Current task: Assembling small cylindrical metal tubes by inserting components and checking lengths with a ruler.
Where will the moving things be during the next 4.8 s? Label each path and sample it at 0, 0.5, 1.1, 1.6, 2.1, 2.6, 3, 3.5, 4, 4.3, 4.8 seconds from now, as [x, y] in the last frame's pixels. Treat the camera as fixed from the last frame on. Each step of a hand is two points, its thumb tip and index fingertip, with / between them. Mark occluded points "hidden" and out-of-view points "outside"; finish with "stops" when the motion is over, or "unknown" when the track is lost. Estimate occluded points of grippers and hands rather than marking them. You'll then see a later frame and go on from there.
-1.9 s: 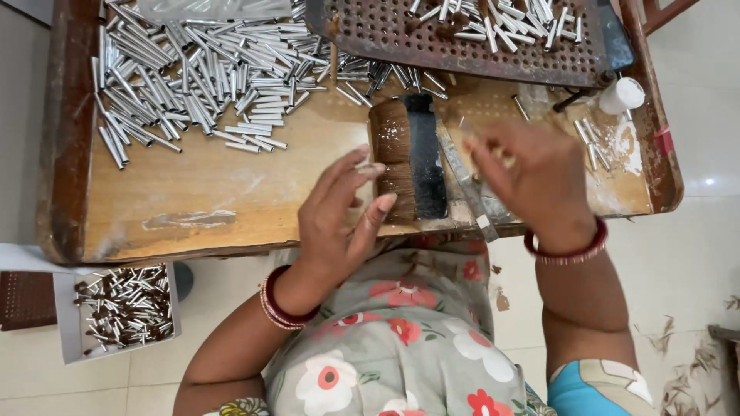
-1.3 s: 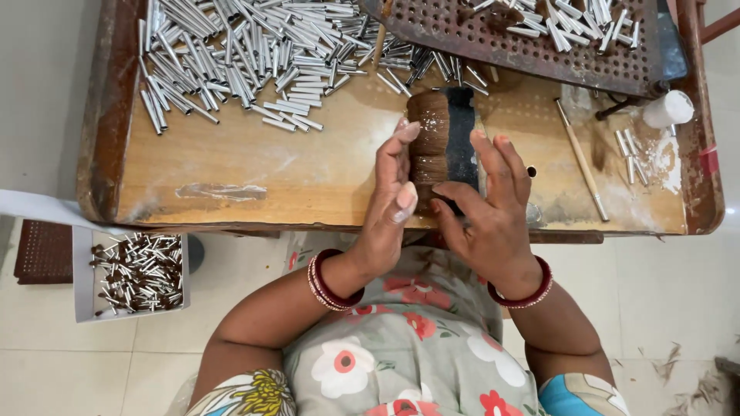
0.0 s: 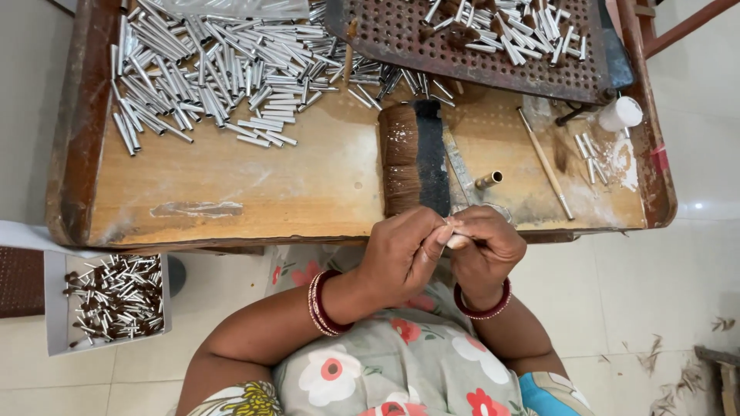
brass cylindrical cup: [488, 180] [488, 180] [488, 180] [505, 179] [499, 175] [490, 173] stops
silver metal tube: hidden hidden hidden hidden hidden hidden hidden hidden hidden [454, 206] [476, 230]
small tuft of brown bristles: [452, 230] [513, 178] [517, 171] [514, 175] [505, 171] [505, 171] [504, 216] [476, 229] [499, 217] [486, 224] [500, 231]
left hand: [448, 231]/[441, 236] [489, 190]/[521, 137] [491, 201]/[524, 126] [387, 168]/[375, 160] [379, 170]/[368, 157] [424, 188]/[409, 171] [484, 212]/[481, 219] [463, 216]/[458, 225] [302, 89]/[301, 72] [424, 215]/[447, 196] [439, 229]/[464, 217]
right hand: [451, 236]/[457, 227] [519, 177]/[518, 179] [478, 223]/[512, 167] [485, 177]/[502, 174] [484, 179]/[499, 175] [499, 171]/[506, 174] [518, 222]/[515, 216] [468, 221]/[476, 218] [506, 220]/[508, 211] [499, 218]/[492, 211] [507, 233]/[494, 226]

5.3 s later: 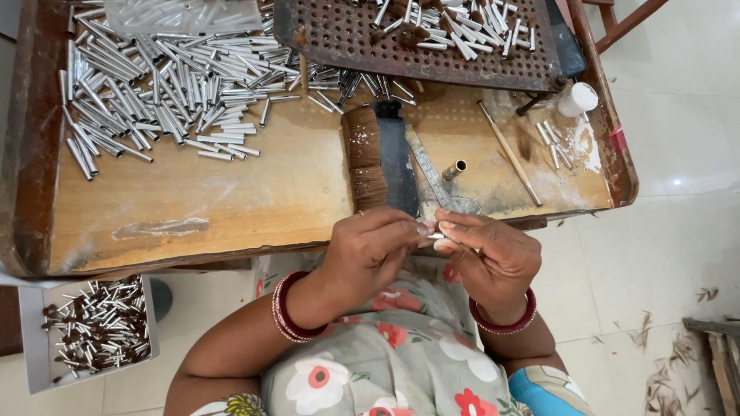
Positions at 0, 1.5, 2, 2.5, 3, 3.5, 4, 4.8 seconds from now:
thin wooden stick tool: [510, 153] [471, 176] [416, 219] [529, 155] stops
silver metal tube: [437, 236] [367, 188] [373, 196] [424, 232] [425, 253] [425, 262] [426, 258] [474, 256]
small tuft of brown bristles: [447, 237] hidden hidden [426, 222] [425, 229] [425, 235] [424, 240] [468, 243]
left hand: [407, 242]/[422, 229] [369, 195]/[372, 189] [380, 203]/[382, 203] [425, 251]/[428, 237] [412, 238]/[416, 237] [404, 235]/[409, 244] [431, 263]/[430, 265] [438, 286]/[431, 272]
right hand: [440, 242]/[449, 226] [481, 189]/[489, 185] [438, 234]/[450, 227] [434, 256]/[442, 233] [423, 269]/[437, 247] [423, 268]/[437, 259] [427, 281]/[439, 277] [480, 258]/[482, 253]

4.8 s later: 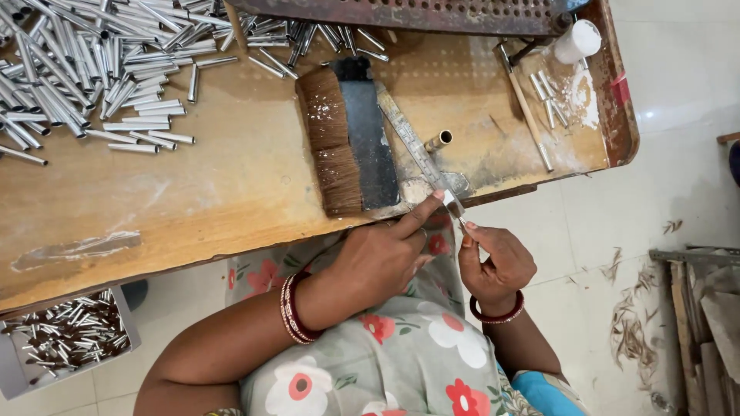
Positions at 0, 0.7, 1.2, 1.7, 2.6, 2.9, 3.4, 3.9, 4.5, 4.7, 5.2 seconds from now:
brass cylindrical cup: [438, 141] [438, 141] [438, 141] [438, 141] [438, 141] [438, 141] [438, 141] [438, 141] [438, 141] [438, 141] [455, 138]
silver metal tube: [464, 229] [465, 223] [398, 225] hidden hidden hidden hidden hidden hidden hidden hidden
small tuft of brown bristles: [457, 214] [456, 208] [395, 210] hidden hidden hidden hidden hidden hidden hidden hidden
small tuft of brown bristles: hidden hidden hidden hidden [348, 193] [401, 201] [408, 218] [429, 180] [455, 132] stops
left hand: [424, 262]/[416, 248] [436, 246]/[439, 240] [394, 235]/[388, 218] [360, 209]/[310, 119] [345, 208]/[338, 192] [345, 217]/[326, 183] [401, 223]/[393, 227] [444, 153]/[466, 82] [429, 157]/[451, 77] [391, 162]/[380, 103] [318, 165]/[301, 162]
right hand: [471, 230]/[472, 226] [466, 236]/[475, 231] [399, 239]/[404, 224] [392, 182]/[397, 160] [357, 190]/[365, 187] [407, 204]/[418, 183] [409, 220]/[417, 206] [475, 128]/[476, 130] [437, 185]/[473, 105] [434, 187]/[484, 108] [431, 150]/[455, 135]

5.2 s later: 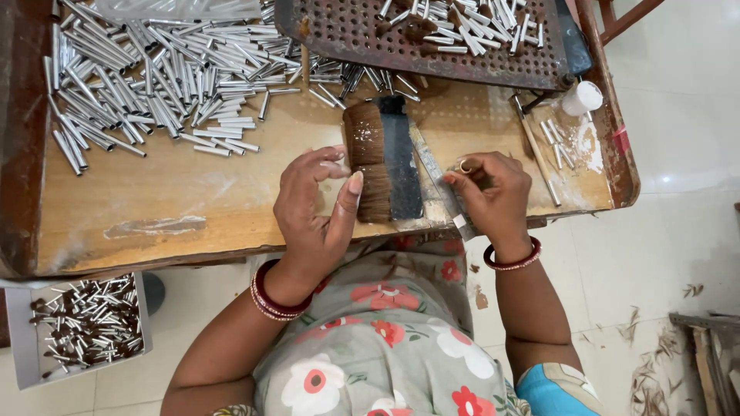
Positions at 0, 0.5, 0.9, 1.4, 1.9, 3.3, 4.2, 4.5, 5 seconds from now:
small tuft of brown bristles: [467, 165] [470, 164] [469, 162] [466, 164] [462, 210] [468, 204] [456, 228] stops
left hand: [356, 178]/[341, 176] [350, 182]/[340, 186] [351, 183]/[342, 188] [354, 185]/[346, 189] [448, 211]/[445, 205] [239, 101]/[240, 99] [413, 233]/[433, 214] [415, 239]/[430, 220] [413, 233]/[422, 220]
right hand: [443, 180]/[464, 169] [451, 170]/[470, 165] [450, 170]/[466, 166] [464, 158]/[470, 156] [488, 210]/[482, 203] [475, 208]/[481, 195] [478, 226]/[465, 218] [466, 232]/[464, 225] [432, 283]/[461, 212]

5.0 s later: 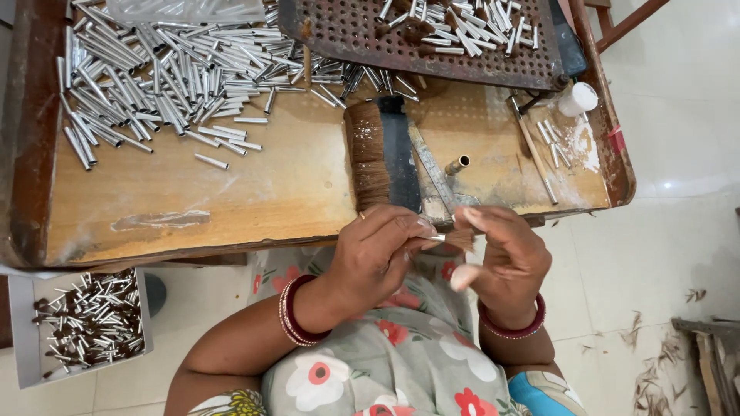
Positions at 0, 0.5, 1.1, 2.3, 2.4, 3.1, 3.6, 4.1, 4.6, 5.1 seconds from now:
thin wooden stick tool: [534, 150] [534, 150] [535, 138] [458, 223] [476, 177] [453, 144] stops
silver metal tube: [435, 237] [435, 242] [392, 204] [375, 200] [380, 205] [427, 252] [433, 257] [447, 254] [468, 256] [460, 264]
small tuft of brown bristles: [459, 239] hidden hidden hidden hidden hidden hidden [443, 241] [461, 243] [447, 248]
left hand: [417, 240]/[425, 227] [428, 248]/[429, 234] [396, 211]/[394, 207] [380, 208]/[374, 209] [387, 213]/[378, 216] [410, 239]/[413, 239] [421, 253]/[430, 241] [445, 273]/[441, 245] [429, 292]/[421, 273] [449, 270]/[448, 259]
right hand: [436, 289]/[464, 219] [453, 308]/[475, 224] [541, 148]/[551, 148] [470, 218]/[477, 211] [484, 195]/[491, 188] [434, 262]/[442, 253] [436, 263]/[443, 253] [452, 268]/[469, 257] [478, 263]/[475, 254] [459, 271]/[477, 268]

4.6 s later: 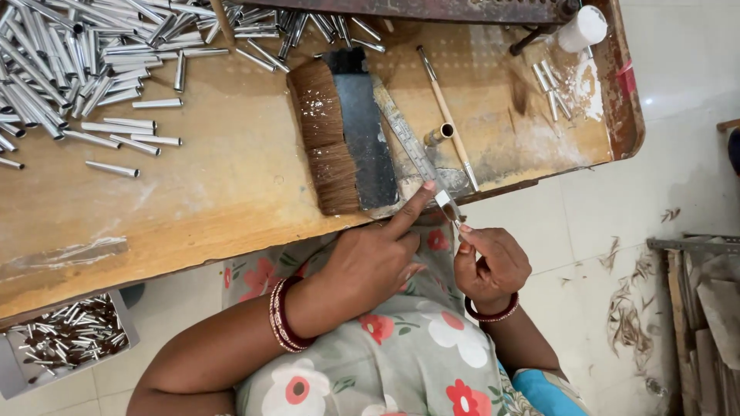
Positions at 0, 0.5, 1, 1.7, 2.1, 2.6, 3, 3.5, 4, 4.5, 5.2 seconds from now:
brass cylindrical cup: [438, 135] [438, 135] [438, 135] [438, 135] [438, 135] [438, 135] [438, 135] [438, 135] [438, 135] [438, 135] [462, 139]
silver metal tube: [459, 229] [449, 244] [427, 136] hidden hidden hidden hidden hidden hidden hidden hidden
small tuft of brown bristles: [451, 214] [433, 224] [407, 113] hidden hidden hidden hidden hidden hidden hidden hidden
small tuft of brown bristles: hidden hidden hidden hidden [334, 211] [389, 184] [396, 225] [489, 137] [460, 127] [468, 122] [466, 132]
left hand: [416, 272]/[406, 252] [436, 255]/[434, 240] [356, 207]/[325, 166] [317, 227]/[283, 137] [318, 221]/[302, 183] [334, 208]/[331, 199] [388, 228]/[377, 229] [420, 180]/[399, 131] [438, 141]/[468, 78] [411, 153]/[408, 54] [280, 153]/[254, 142]
right hand: [471, 235]/[467, 227] [448, 250]/[469, 247] [434, 147]/[437, 135] [373, 192]/[383, 175] [341, 198]/[343, 192] [389, 187]/[396, 175] [406, 220]/[418, 216] [497, 133]/[497, 129] [464, 130]/[466, 127] [461, 157]/[529, 91] [442, 141]/[466, 128]

